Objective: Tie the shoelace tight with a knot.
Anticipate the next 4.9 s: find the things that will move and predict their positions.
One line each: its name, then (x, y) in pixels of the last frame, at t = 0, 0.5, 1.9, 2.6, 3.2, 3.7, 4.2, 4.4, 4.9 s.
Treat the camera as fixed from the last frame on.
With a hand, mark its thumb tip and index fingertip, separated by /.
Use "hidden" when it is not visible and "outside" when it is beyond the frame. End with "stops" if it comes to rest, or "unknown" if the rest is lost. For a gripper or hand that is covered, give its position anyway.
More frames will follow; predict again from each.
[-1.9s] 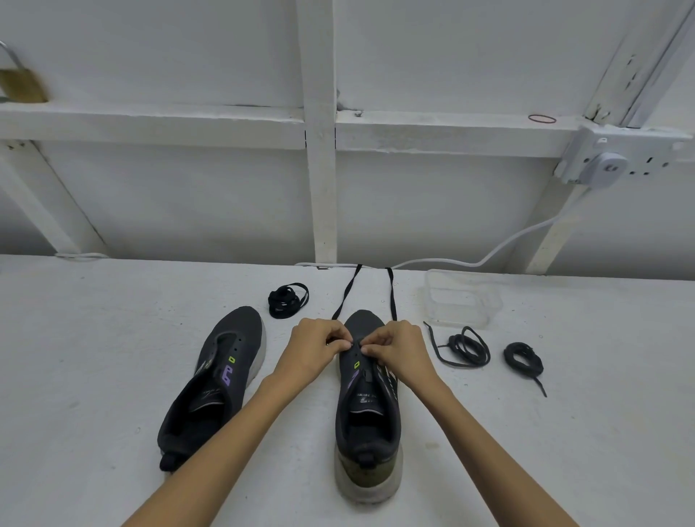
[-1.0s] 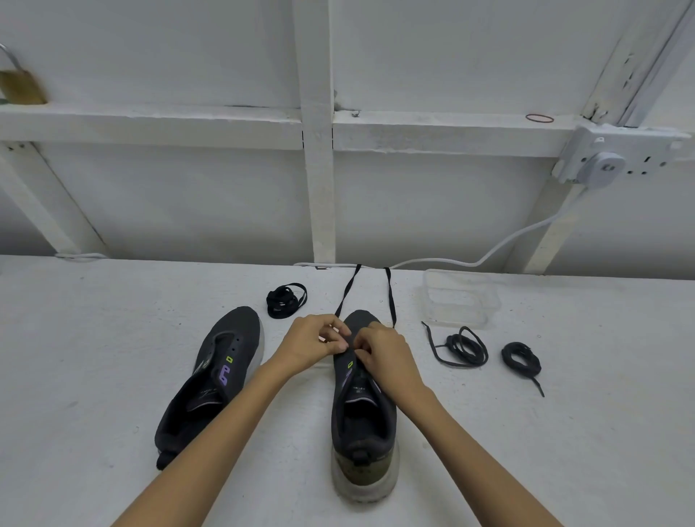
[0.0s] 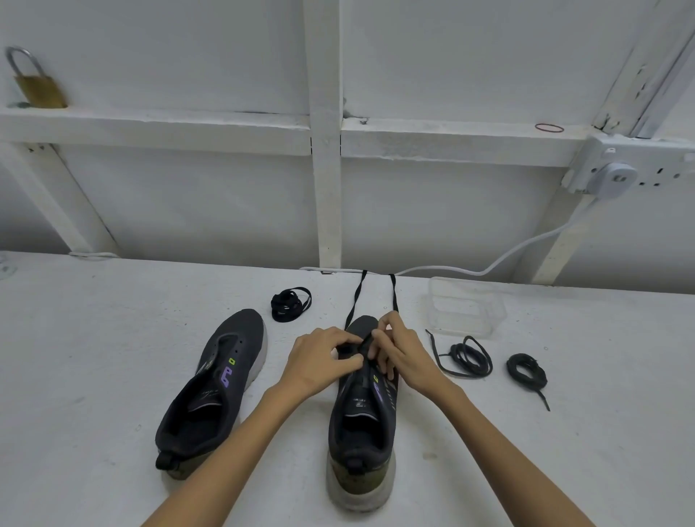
flat black shoelace: (366, 339) (366, 339) (367, 331) (377, 293) (359, 306) (370, 294) (381, 304) (379, 314) (385, 300)
left hand: (362, 355)/(365, 339) (360, 341)/(363, 344) (379, 351)/(377, 327) (387, 350)/(380, 346) (382, 344)/(375, 352) (384, 348)/(378, 345) stops
right hand: (375, 329)/(380, 335) (379, 373)/(371, 334) (373, 334)/(369, 332) (386, 242)/(385, 237) (365, 331)/(380, 345) (373, 274)/(375, 280) (396, 275)/(394, 276) (393, 326)/(384, 317) (408, 257)/(409, 258)

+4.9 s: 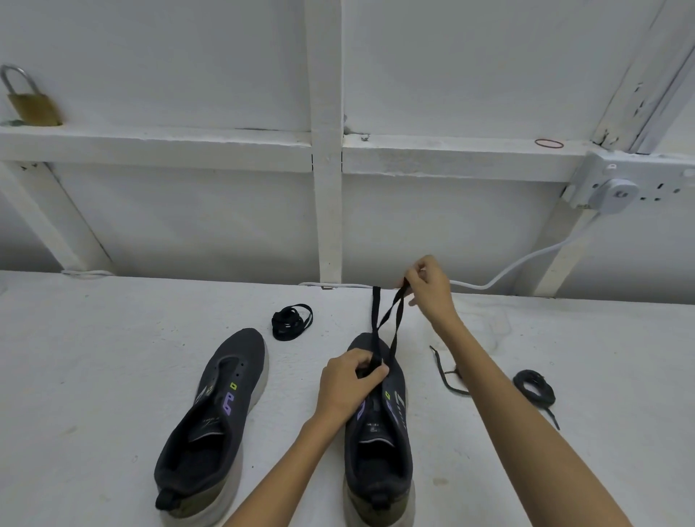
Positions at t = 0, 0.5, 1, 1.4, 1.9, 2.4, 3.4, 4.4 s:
flat black shoelace: (389, 317) (388, 339) (367, 319) (404, 351) (383, 328) (374, 320) (376, 314) (380, 330)
left hand: (385, 365)/(381, 362) (385, 365)/(379, 363) (388, 365)/(373, 370) (384, 347)/(381, 353) (393, 380)/(373, 346) (395, 386)/(366, 343) (393, 385)/(366, 340) (371, 324)/(368, 315)
right hand: (412, 273)/(412, 274) (398, 343)/(406, 343) (377, 282)/(372, 290) (419, 320)/(430, 309) (366, 346)/(373, 352) (364, 276)/(366, 277) (363, 336)/(377, 336) (380, 303)/(385, 308)

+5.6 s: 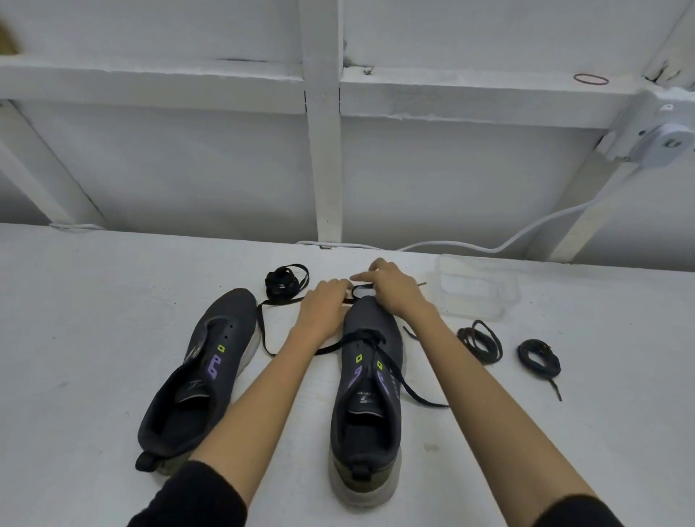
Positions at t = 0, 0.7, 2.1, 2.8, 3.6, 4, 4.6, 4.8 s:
flat black shoelace: (364, 335) (378, 342) (369, 335) (364, 335) (369, 347) (369, 339) (373, 341) (376, 338)
left hand: (348, 301)/(350, 286) (339, 308)/(359, 294) (342, 334)/(344, 344) (340, 333)/(347, 332) (371, 354)/(374, 339) (376, 359)/(379, 351) (379, 354)/(381, 349) (376, 345)/(376, 344)
right hand: (381, 286)/(356, 275) (421, 280)/(418, 279) (394, 353)/(393, 358) (393, 341)/(392, 348) (384, 355)/(383, 359) (394, 344)/(389, 349) (370, 355)/(387, 346) (392, 353)/(397, 341)

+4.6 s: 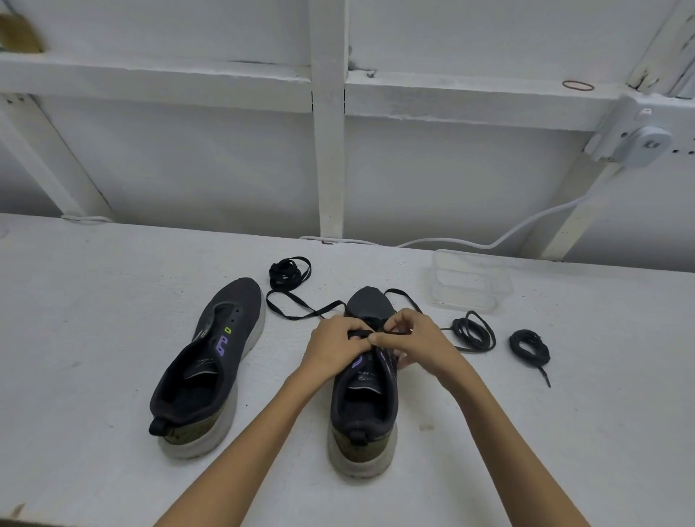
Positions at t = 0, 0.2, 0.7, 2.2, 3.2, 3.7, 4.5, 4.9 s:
flat black shoelace: (371, 326) (375, 323) (364, 316) (359, 324) (359, 318) (375, 312) (391, 321) (374, 293)
left hand: (377, 338)/(379, 334) (374, 331)/(374, 329) (350, 299)/(358, 307) (375, 337)/(363, 325) (369, 326)/(369, 301) (393, 319)/(383, 308) (381, 304)/(382, 308) (388, 321)/(390, 309)
right hand: (369, 338)/(385, 331) (389, 337)/(394, 327) (372, 317)/(375, 319) (373, 339)/(363, 337) (366, 319)/(368, 316) (370, 299)/(374, 296) (372, 289)/(390, 311) (366, 270)/(379, 283)

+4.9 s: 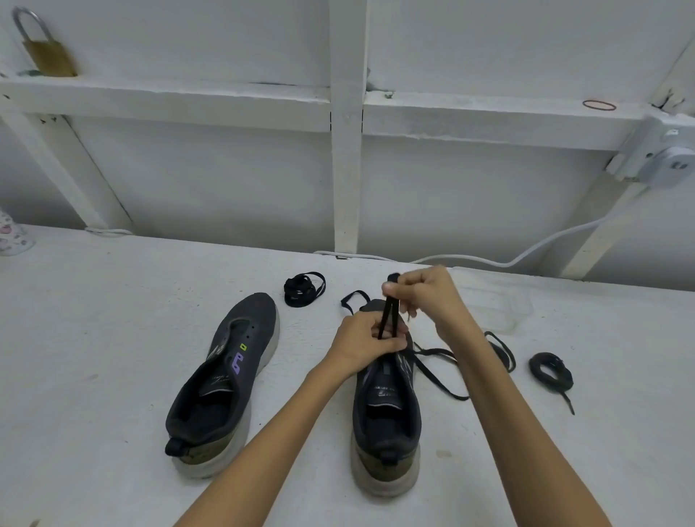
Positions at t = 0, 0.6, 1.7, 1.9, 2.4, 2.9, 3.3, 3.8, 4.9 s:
flat black shoelace: (391, 313) (395, 313) (392, 279) (392, 301) (396, 295) (396, 276) (391, 278) (388, 300) (388, 341)
left hand: (405, 342)/(406, 329) (400, 306)/(401, 312) (407, 346)/(401, 327) (405, 349)/(400, 325) (406, 349)/(396, 319) (407, 355)/(397, 319) (400, 333)/(392, 315) (385, 302)/(389, 287) (370, 307)/(377, 293)
right hand: (383, 289)/(396, 304) (402, 276)/(412, 295) (395, 225)/(393, 230) (399, 282)/(411, 293) (379, 309)/(398, 322) (394, 232)/(401, 248) (392, 235)/(391, 245) (383, 276)/(384, 273) (408, 292)/(406, 288)

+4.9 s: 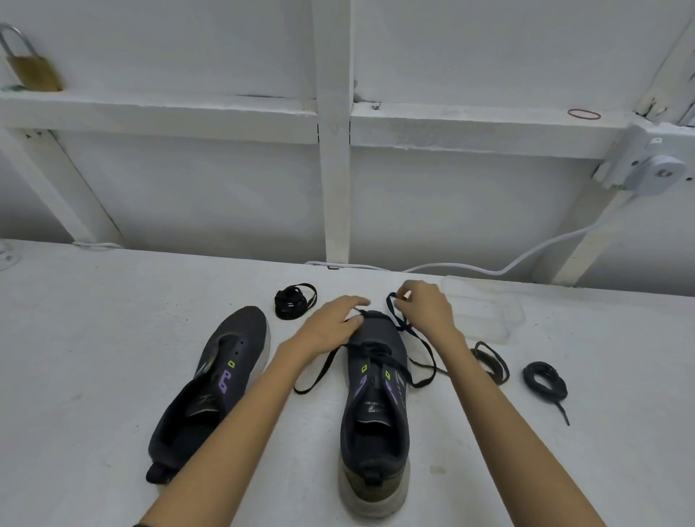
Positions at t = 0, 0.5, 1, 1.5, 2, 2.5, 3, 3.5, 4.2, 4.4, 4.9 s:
left hand: (361, 319)/(368, 304) (299, 331)/(314, 330) (324, 317)/(340, 310) (312, 313)/(321, 301) (324, 338)/(329, 328) (342, 356)/(349, 342) (350, 361)/(356, 351) (358, 368)/(360, 367) (360, 354)/(367, 351) (358, 368)/(368, 350) (367, 359)/(372, 354)
right hand: (399, 302)/(398, 298) (431, 295)/(421, 293) (365, 309)/(370, 305) (399, 303)/(390, 288) (407, 351)/(394, 345) (402, 374)/(400, 375) (392, 368)/(392, 374) (376, 369)/(371, 374) (375, 373)/(369, 369) (372, 376)/(364, 374) (375, 367)/(375, 372)

